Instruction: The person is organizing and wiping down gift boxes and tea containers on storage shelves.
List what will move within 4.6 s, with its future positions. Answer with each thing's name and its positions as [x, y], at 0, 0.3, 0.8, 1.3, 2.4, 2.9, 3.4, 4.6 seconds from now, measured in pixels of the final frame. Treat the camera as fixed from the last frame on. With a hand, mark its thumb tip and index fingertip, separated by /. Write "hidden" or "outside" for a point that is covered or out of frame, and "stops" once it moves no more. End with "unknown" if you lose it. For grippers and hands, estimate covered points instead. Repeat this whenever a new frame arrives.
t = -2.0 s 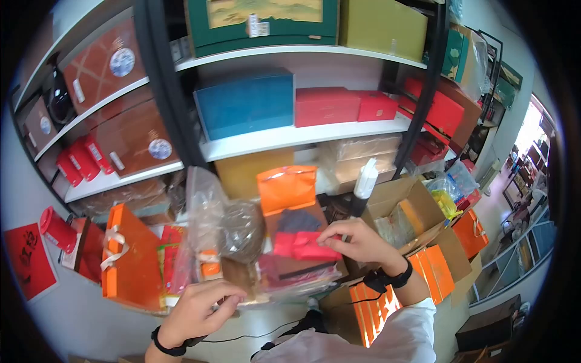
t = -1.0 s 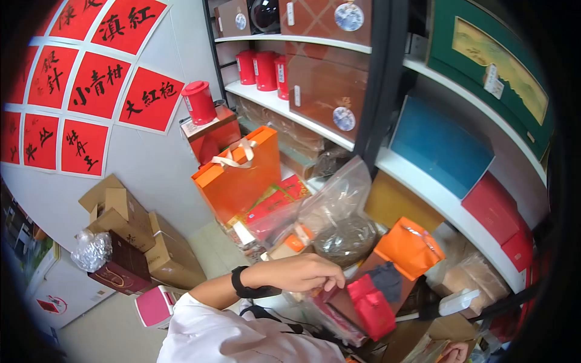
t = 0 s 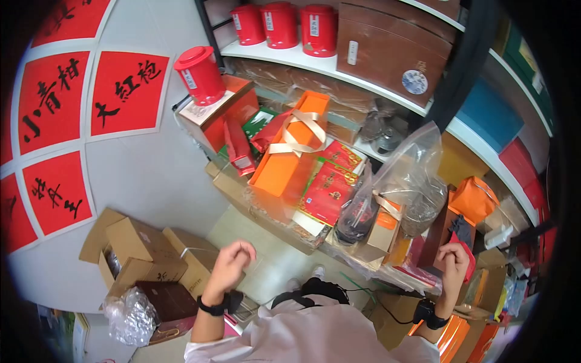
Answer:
orange tea pouch: [474, 200] [474, 200] [474, 200] [474, 200] [504, 193] [515, 225] [525, 184] [536, 203]
left hand: [245, 255]/[252, 255] [229, 197]/[230, 191] [239, 167]/[239, 174] [364, 240]/[360, 241] [468, 247]/[476, 224] [492, 253]/[503, 260] [510, 206]/[510, 179] [490, 249]/[495, 222]
right hand: [449, 252]/[442, 251] [439, 251]/[434, 245] [464, 278]/[473, 269] [459, 273]/[471, 249] [519, 203]/[519, 204] [531, 237]/[526, 235] unknown

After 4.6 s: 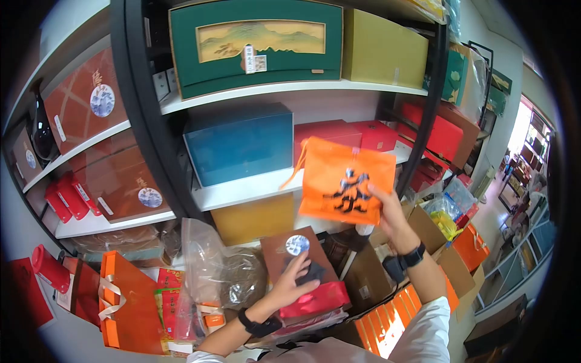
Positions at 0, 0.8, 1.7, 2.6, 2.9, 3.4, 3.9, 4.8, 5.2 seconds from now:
orange tea pouch: [348, 181] [322, 117] [315, 114] stops
dark grey cloth: [311, 272] [311, 272] [311, 272] [311, 272] [311, 272] [311, 272] [302, 263] [300, 296] [195, 343]
left hand: [317, 284]/[306, 252] [293, 285]/[281, 271] [292, 294]/[277, 282] [286, 317]/[285, 318] outside outside outside [83, 337]/[89, 344] [84, 306]/[87, 311]
right hand: [370, 187]/[370, 178] [336, 115]/[334, 112] [327, 112]/[333, 104] [397, 233]/[389, 231] [358, 348]/[355, 346] outside [300, 269]/[304, 247] [297, 310]/[298, 285] [176, 346]/[184, 327]

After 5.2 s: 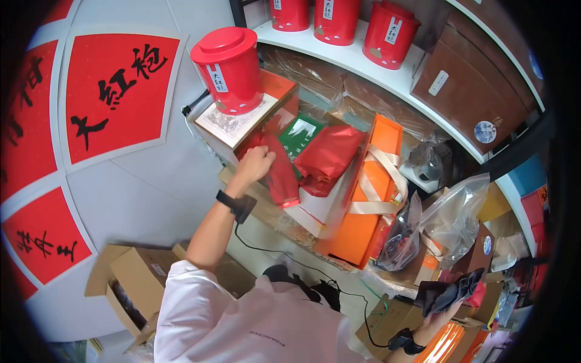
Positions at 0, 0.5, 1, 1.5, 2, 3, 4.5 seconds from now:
dark grey cloth: [449, 292] [329, 227] [367, 347] outside [440, 354] [426, 350] outside
large red tea pouch: [280, 171] [263, 197] [387, 323] [435, 350] [451, 333] [413, 348] [441, 356]
left hand: [273, 153]/[265, 161] [238, 194]/[253, 193] [364, 362]/[357, 348] outside/[430, 355] [438, 354]/[436, 348] [432, 348]/[420, 346] [456, 361]/[452, 361]
right hand: [459, 296]/[464, 279] [343, 242]/[355, 208] [369, 348]/[395, 343] outside [434, 358]/[451, 354] [426, 355]/[441, 347] outside

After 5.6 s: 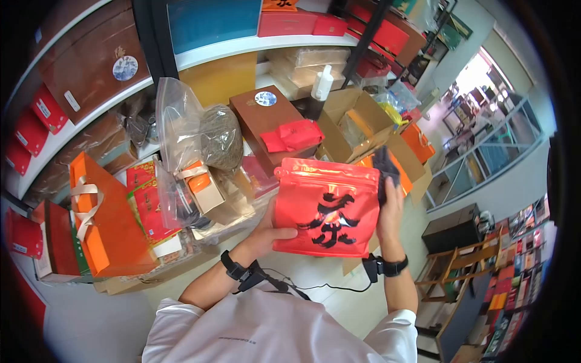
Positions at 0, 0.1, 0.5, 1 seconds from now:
dark grey cloth: [386, 170] [388, 157] [334, 131] [342, 111]
large red tea pouch: [325, 209] [327, 194] [318, 148] [329, 130]
left hand: [297, 234]/[290, 194] [296, 219]/[288, 178] [301, 172]/[286, 146] [325, 158]/[297, 132]
right hand: [388, 180]/[385, 168] [388, 171]/[393, 152] [348, 148]/[337, 122] [355, 121]/[346, 106]

